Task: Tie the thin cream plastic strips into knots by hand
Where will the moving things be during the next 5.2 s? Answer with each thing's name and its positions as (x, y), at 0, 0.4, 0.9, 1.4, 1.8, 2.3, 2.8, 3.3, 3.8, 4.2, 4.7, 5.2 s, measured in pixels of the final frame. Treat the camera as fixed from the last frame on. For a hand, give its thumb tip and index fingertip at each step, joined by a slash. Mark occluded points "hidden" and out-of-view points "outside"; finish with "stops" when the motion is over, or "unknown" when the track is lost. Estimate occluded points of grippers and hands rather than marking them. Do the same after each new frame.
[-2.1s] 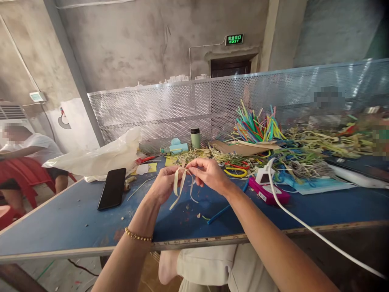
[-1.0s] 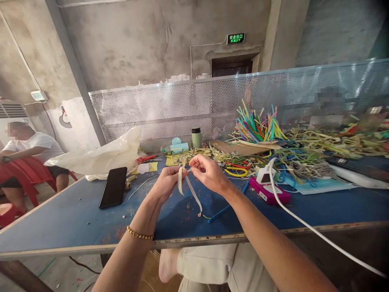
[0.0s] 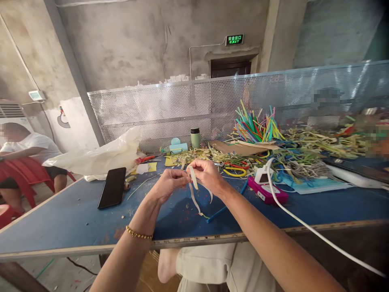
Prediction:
thin cream plastic strips: (191, 175) (187, 172) (187, 172) (185, 173) (184, 173) (186, 172) (188, 173) (186, 174) (190, 176) (193, 178) (191, 175) (183, 171)
left hand: (193, 180)/(191, 184) (191, 174)/(195, 183) (189, 172)/(190, 177) (189, 171)/(186, 174) (191, 173)/(186, 176) (189, 171)/(186, 173) (191, 172)/(191, 177) (191, 172)/(189, 175) (191, 178)/(190, 180) (194, 183)/(194, 185) (192, 174)/(191, 180) (186, 171)/(187, 173)
right hand: (187, 170)/(188, 173) (189, 169)/(191, 175) (196, 158)/(198, 165) (187, 170)/(189, 173) (187, 170)/(189, 174) (190, 163)/(192, 174) (188, 167)/(191, 169) (189, 167)/(191, 171) (190, 167)/(189, 169) (193, 162)/(192, 166) (189, 165)/(188, 167) (187, 170)/(185, 171)

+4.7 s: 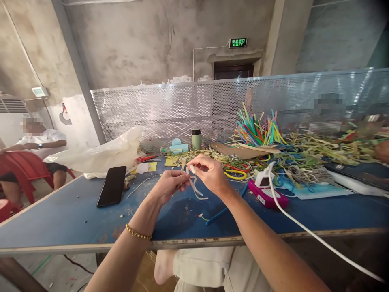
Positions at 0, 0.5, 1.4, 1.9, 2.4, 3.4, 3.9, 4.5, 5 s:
thin cream plastic strips: (191, 176) (184, 172) (181, 172) (178, 176) (186, 172) stops
left hand: (192, 175)/(190, 181) (187, 172)/(187, 174) (184, 168)/(182, 172) (186, 173)/(181, 175) (187, 172)/(186, 174) (187, 172)/(183, 175) (183, 171)/(179, 174) (186, 172)/(182, 174) (189, 176)/(184, 176)
right hand: (190, 166)/(188, 168) (187, 171)/(185, 172) (198, 166)/(187, 166) (178, 180)/(180, 185) (186, 169)/(188, 171) (185, 169)/(188, 173) (186, 175)/(187, 180) (186, 174)/(183, 172) (187, 172)/(185, 171)

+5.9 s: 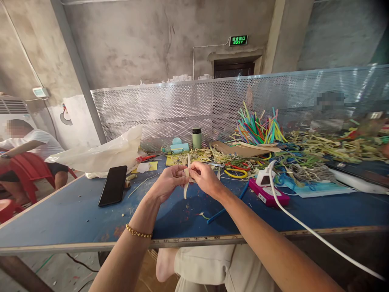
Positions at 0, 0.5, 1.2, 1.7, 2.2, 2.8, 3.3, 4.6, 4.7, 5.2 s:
thin cream plastic strips: (187, 173) (187, 171) (185, 172) (182, 173) (182, 172) (187, 176) (185, 175) (189, 184) (191, 185) (196, 189)
left hand: (193, 179)/(191, 171) (193, 176)/(191, 170) (188, 174)/(184, 180) (180, 172)/(179, 179) (182, 173)/(180, 180) (185, 175)/(184, 182) (188, 175)/(185, 181) (192, 185)/(188, 189) (194, 185)/(190, 189) (197, 193)/(185, 198)
right hand: (189, 170)/(190, 175) (188, 169)/(190, 172) (187, 167)/(189, 170) (195, 174)/(190, 172) (200, 173)/(195, 175) (196, 165)/(191, 167) (194, 163)/(196, 165) (188, 178)/(190, 177) (187, 177)/(191, 180) (188, 177)/(186, 177)

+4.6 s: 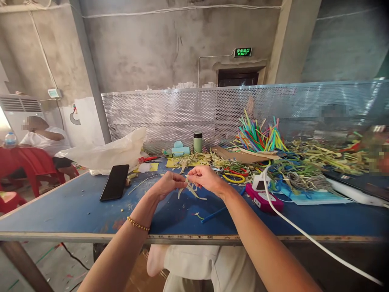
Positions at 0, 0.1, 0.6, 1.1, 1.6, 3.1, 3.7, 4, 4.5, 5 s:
thin cream plastic strips: (187, 184) (188, 185) (193, 190) (195, 194) (187, 174) (188, 177) (188, 178) stops
left hand: (189, 185)/(186, 189) (191, 185)/(187, 189) (194, 192)/(182, 197) (196, 200)/(189, 203) (191, 177)/(188, 180) (191, 181)/(188, 186) (193, 181)/(191, 183) (194, 182)/(191, 185) (194, 182)/(193, 185) (193, 178)/(194, 183)
right hand: (186, 179)/(189, 179) (186, 178)/(189, 181) (186, 177)/(185, 177) (183, 172)/(184, 173) (191, 170)/(190, 175) (186, 173)/(187, 178) (187, 173)/(188, 175) (186, 177)/(185, 178) (184, 174)/(186, 177) (186, 170)/(187, 179)

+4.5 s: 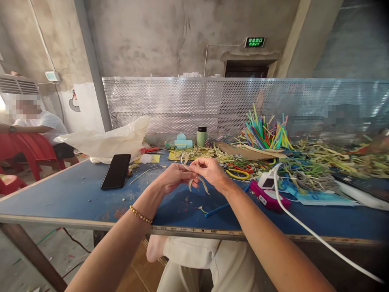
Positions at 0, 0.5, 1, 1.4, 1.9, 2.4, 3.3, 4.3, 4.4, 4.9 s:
thin cream plastic strips: (196, 174) (196, 173) (186, 158) (188, 159) (184, 160) (183, 161) (187, 164) (194, 169) (193, 169) (197, 169)
left hand: (200, 175)/(198, 179) (199, 172)/(199, 177) (186, 157)/(185, 159) (189, 159)/(186, 164) (184, 158)/(180, 162) (181, 157)/(179, 160) (187, 160)/(182, 165) (196, 165)/(187, 174) (196, 165)/(187, 175) (201, 171)/(199, 176)
right hand: (189, 166)/(191, 170) (192, 162)/(192, 172) (199, 155)/(197, 160) (189, 167)/(191, 173) (189, 173)/(190, 178) (188, 177)/(192, 183) (191, 163)/(189, 164) (195, 156)/(197, 164) stops

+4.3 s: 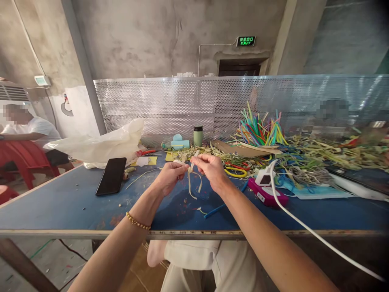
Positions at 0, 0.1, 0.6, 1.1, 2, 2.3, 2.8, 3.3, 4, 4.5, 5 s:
thin cream plastic strips: (190, 170) (190, 170) (194, 170) (190, 168) (188, 167) (192, 176) (194, 187) (193, 188) (187, 186) (186, 187) (188, 184)
left hand: (192, 166)/(184, 175) (193, 165)/(184, 176) (198, 171)/(196, 177) (194, 168)/(191, 175) (192, 166)/(189, 170) (197, 176)/(195, 178) (199, 183)/(194, 186) (197, 190)/(193, 192) (190, 184)/(187, 187) (191, 185)/(187, 189) (193, 186)/(191, 187)
right hand: (191, 156)/(194, 165) (191, 156)/(194, 165) (193, 156)/(195, 165) (188, 161)/(191, 168) (193, 158)/(196, 168) (188, 168)/(189, 172) (190, 174)/(191, 178) (187, 178)/(190, 181) (189, 183)/(187, 182) (191, 182)/(193, 187) (193, 177)/(193, 180)

